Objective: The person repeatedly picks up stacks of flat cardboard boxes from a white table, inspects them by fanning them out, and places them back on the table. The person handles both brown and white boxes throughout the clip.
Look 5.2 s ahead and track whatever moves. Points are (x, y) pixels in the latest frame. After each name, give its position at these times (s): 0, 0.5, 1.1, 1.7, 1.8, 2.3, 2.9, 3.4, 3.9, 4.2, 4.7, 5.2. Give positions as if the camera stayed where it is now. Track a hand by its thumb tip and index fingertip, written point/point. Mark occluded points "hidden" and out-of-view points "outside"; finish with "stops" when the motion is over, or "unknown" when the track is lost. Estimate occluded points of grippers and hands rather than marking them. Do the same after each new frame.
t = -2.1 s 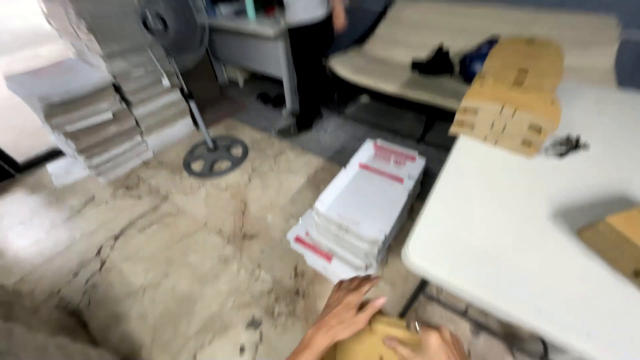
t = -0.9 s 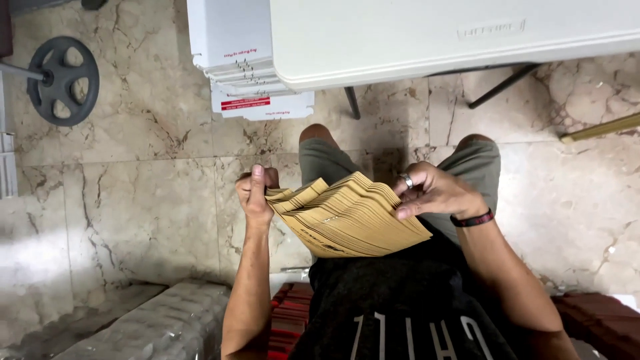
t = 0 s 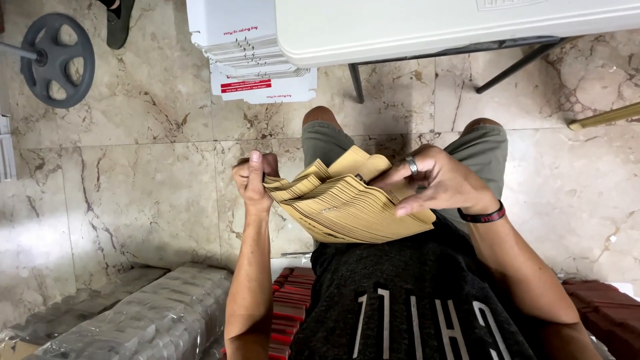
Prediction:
right hand: (397, 200)/(378, 188) (390, 196)/(371, 162) (384, 212)/(363, 188) (386, 212)/(363, 184) (385, 212)/(363, 182) (385, 192)/(361, 160) (380, 211)/(361, 182) (382, 190)/(359, 165) (369, 226)/(350, 180) (370, 219)/(351, 181) (373, 190)/(358, 177) (363, 220)/(351, 178)

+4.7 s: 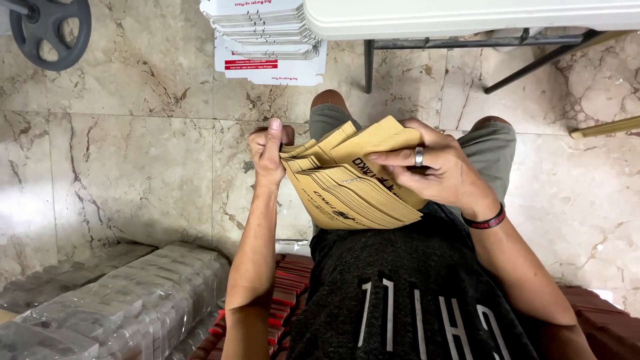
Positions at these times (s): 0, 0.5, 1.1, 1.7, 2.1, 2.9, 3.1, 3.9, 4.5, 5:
left hand: (276, 122)/(285, 156) (278, 122)/(286, 156) (284, 123)/(279, 155) (285, 121)/(278, 153) (288, 122)/(280, 153) (289, 121)/(282, 153) (290, 122)/(283, 153) (292, 119)/(284, 152) stops
right hand: (392, 172)/(380, 157) (382, 201)/(374, 155) (395, 160)/(369, 147) (381, 189)/(368, 146) (385, 173)/(362, 153) (377, 188)/(363, 153) (383, 158)/(363, 152) (376, 166)/(363, 146) (369, 196)/(358, 154) (374, 177)/(358, 152)

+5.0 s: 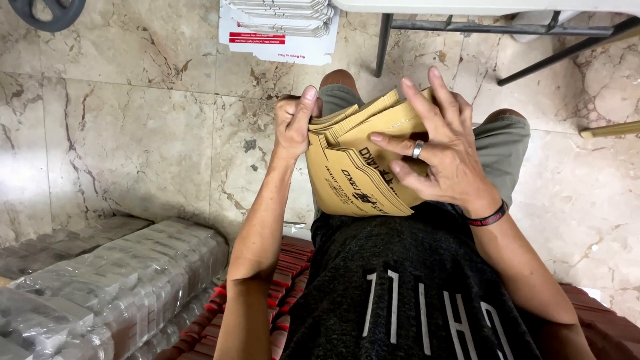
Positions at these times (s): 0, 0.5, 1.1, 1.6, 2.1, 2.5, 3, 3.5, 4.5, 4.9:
stack of flat brown cardboard boxes: (366, 158) (368, 159) (384, 165) (400, 153) (435, 149) (449, 67) outside outside outside outside
left hand: (311, 94)/(299, 129) (314, 94)/(304, 130) (359, 83)/(353, 78) (369, 166)/(376, 121) (354, 177)/(336, 174) (346, 121)/(333, 83) outside outside outside unknown
right hand: (390, 164)/(375, 137) (383, 163)/(391, 123) (409, 199)/(384, 182) unknown

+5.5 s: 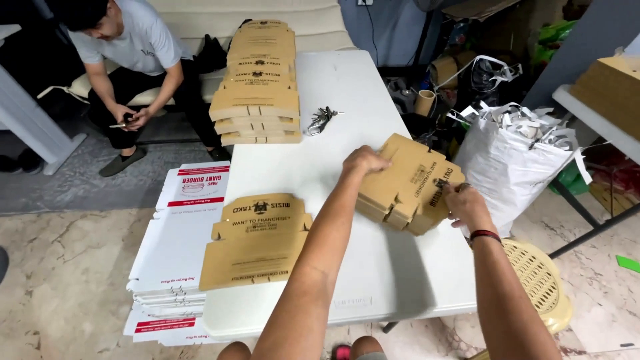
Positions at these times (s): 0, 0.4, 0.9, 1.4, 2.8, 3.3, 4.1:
stack of flat brown cardboard boxes: (410, 180) (418, 183) (418, 172) (417, 177) (416, 170) (457, 196) (423, 242)
left hand: (395, 164)/(373, 159) (418, 134)/(414, 81) (395, 157)/(384, 154) (395, 165)/(378, 145) (411, 156)/(404, 158) (422, 208)/(426, 191) (378, 246)/(369, 204)
right hand: (451, 183)/(459, 190) (443, 188)/(455, 188) (451, 181)/(458, 192) (448, 186)/(457, 199) (451, 191)/(457, 199) (503, 231)/(499, 212) (422, 237)/(451, 224)

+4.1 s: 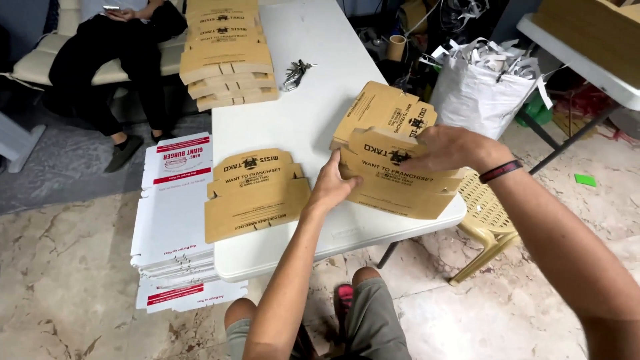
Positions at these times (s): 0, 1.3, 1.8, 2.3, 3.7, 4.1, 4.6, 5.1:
stack of flat brown cardboard boxes: (400, 175) outside outside outside outside stops
left hand: (361, 185)/(348, 149) (310, 358)/(311, 334) (253, 341)/(239, 330) (243, 316)/(250, 340) outside stops
right hand: (398, 168)/(424, 155) (348, 314)/(343, 306) (278, 357)/(305, 349) outside/(282, 356) outside outside outside outside

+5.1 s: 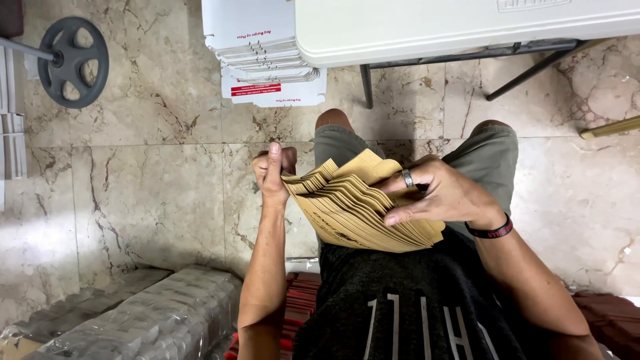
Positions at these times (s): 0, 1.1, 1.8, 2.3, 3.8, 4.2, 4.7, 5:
left hand: (274, 147)/(288, 181) (278, 144)/(292, 177) (283, 141)/(295, 176) (282, 142)/(294, 176) (281, 142)/(290, 178) (288, 145)/(282, 176) stops
right hand: (386, 223)/(370, 201) (386, 227)/(368, 195) (378, 235)/(361, 186) (376, 236)/(360, 188) (369, 237)/(360, 186) (381, 192)/(359, 178) (373, 232)/(358, 177) (369, 215)/(359, 174)

